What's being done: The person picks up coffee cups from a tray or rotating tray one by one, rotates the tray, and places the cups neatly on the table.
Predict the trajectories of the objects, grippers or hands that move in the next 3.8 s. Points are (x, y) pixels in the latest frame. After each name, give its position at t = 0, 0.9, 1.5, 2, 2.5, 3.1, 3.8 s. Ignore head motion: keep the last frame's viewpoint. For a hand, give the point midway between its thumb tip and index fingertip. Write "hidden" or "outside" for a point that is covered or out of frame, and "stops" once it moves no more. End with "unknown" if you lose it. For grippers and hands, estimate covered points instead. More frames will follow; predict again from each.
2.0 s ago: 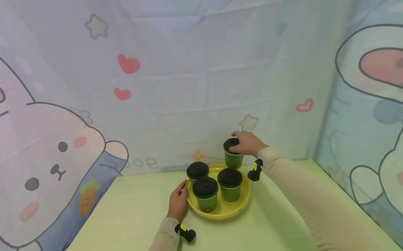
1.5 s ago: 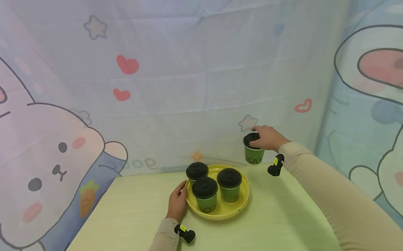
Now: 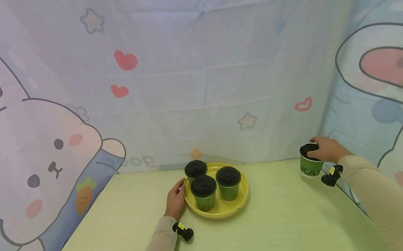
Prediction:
green coffee cup with black lid: (312, 161) (314, 169) stops
right hand: (301, 146) (302, 153) (305, 153) (306, 151) (305, 134) (260, 146) (245, 175)

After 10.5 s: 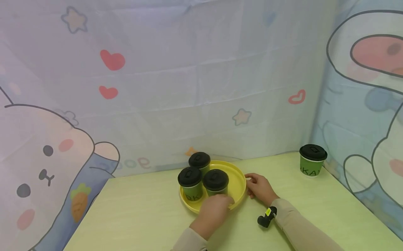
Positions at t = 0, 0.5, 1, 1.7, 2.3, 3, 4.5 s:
left hand: (227, 203) (223, 203) (228, 203) (236, 196) (233, 197) (225, 203) (214, 202)

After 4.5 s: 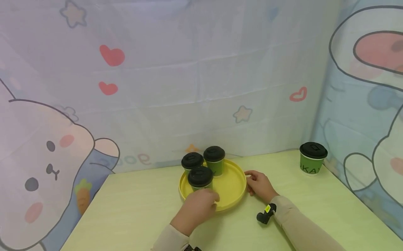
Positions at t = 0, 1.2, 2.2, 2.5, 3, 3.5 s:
green coffee cup with black lid: (215, 160) (215, 160) (212, 158) (211, 157) (213, 151) (233, 156)
left hand: (214, 199) (179, 178) stops
right hand: (240, 174) (240, 173) (210, 145) (209, 150) (215, 144) (233, 147)

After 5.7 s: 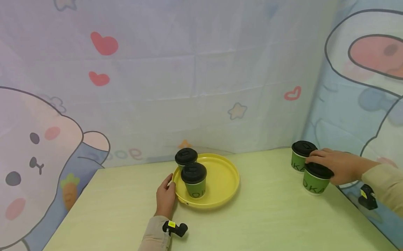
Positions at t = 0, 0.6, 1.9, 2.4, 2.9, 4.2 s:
left hand: (173, 175) (173, 174) (173, 174) (173, 174) (172, 175) (231, 175)
right hand: (310, 166) (310, 165) (284, 129) (244, 153) (234, 168) (233, 170)

